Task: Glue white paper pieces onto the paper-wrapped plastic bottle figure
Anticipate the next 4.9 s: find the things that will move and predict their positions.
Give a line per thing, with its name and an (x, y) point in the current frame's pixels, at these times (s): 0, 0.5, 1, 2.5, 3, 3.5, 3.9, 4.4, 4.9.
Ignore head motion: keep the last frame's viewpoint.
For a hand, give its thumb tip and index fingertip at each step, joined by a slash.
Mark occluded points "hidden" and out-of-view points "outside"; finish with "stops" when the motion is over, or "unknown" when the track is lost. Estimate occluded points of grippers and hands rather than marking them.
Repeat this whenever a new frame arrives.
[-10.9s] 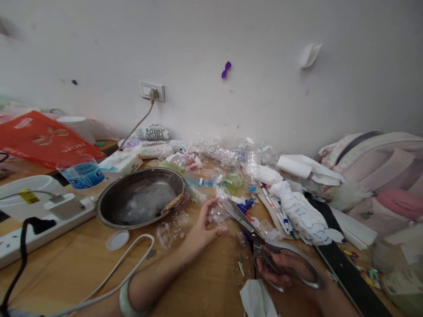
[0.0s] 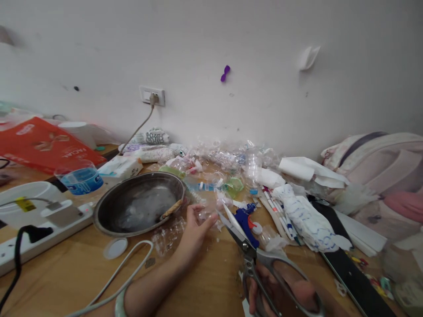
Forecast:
left hand: (217, 213)/(202, 208) (218, 217)/(203, 211) (225, 227)/(215, 207) (222, 223)/(207, 206) (222, 224)/(208, 206) (222, 223)/(209, 205) (222, 223)/(209, 206) (222, 223)/(209, 206) (220, 216)/(211, 205)

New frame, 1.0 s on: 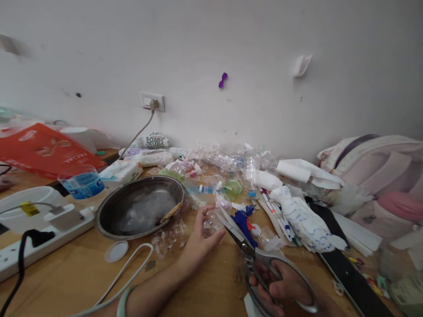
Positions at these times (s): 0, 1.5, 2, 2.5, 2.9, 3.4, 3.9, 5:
left hand: (224, 229)/(214, 210) (221, 225)/(206, 209) (221, 225)/(208, 209) (221, 225)/(208, 208) (221, 225)/(208, 208) (221, 225)/(208, 209) (219, 219)/(210, 207) (214, 219)/(200, 207)
right hand: (273, 293)/(253, 283) (262, 305)/(261, 287) (264, 301)/(261, 290) (257, 283)/(260, 294) (254, 289)/(262, 299) (254, 288)/(266, 302) (253, 283)/(259, 295) (252, 288)/(267, 304)

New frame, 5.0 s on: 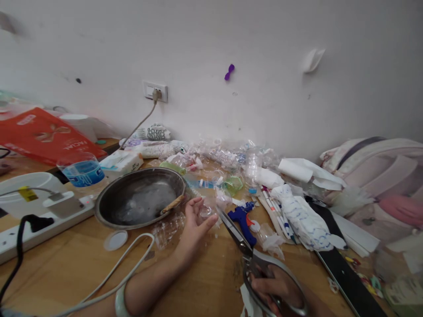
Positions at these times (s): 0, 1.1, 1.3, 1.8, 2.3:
left hand: (215, 213)/(201, 201) (222, 216)/(217, 198) (223, 217)/(218, 198) (218, 213)/(219, 203) (206, 205)/(211, 201)
right hand: (251, 282)/(264, 298) (253, 266)/(258, 297) (252, 271)/(263, 298) (248, 280)/(246, 295) (248, 281)/(245, 297)

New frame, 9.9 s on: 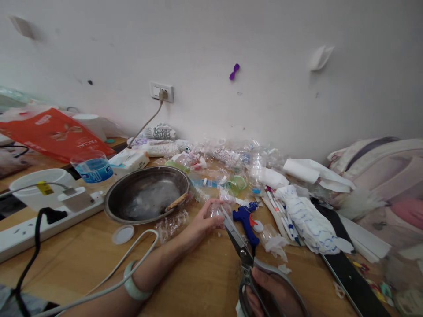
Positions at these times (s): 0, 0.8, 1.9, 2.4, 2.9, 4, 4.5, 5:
large gray-handled scissors: (246, 258) (243, 255) hidden hidden (247, 259) (248, 255) (261, 244) (273, 234)
clear plastic bottle piece: (217, 212) (215, 211) (214, 213) (217, 216) (217, 218) (216, 214) (214, 225) (226, 237)
left hand: (224, 218)/(222, 205) (222, 215)/(220, 202) (224, 216)/(218, 209) (226, 223)/(220, 209) (229, 228)/(221, 212) (224, 222)/(223, 221) (211, 209)/(214, 214) (211, 207)/(214, 213)
right hand: (244, 281)/(232, 276) (244, 270)/(237, 286) unknown

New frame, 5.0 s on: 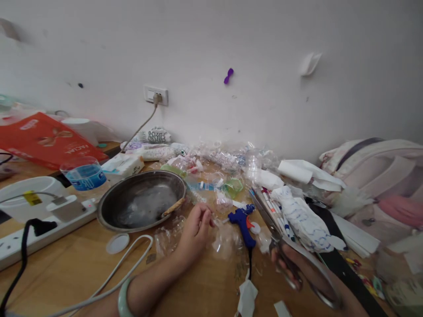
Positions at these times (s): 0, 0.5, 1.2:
large gray-handled scissors: (270, 235) (281, 226) (282, 229)
clear plastic bottle piece: (225, 240) (232, 252) (232, 252)
left hand: (209, 210)/(212, 217) (219, 220)/(219, 226) (219, 216)/(217, 223)

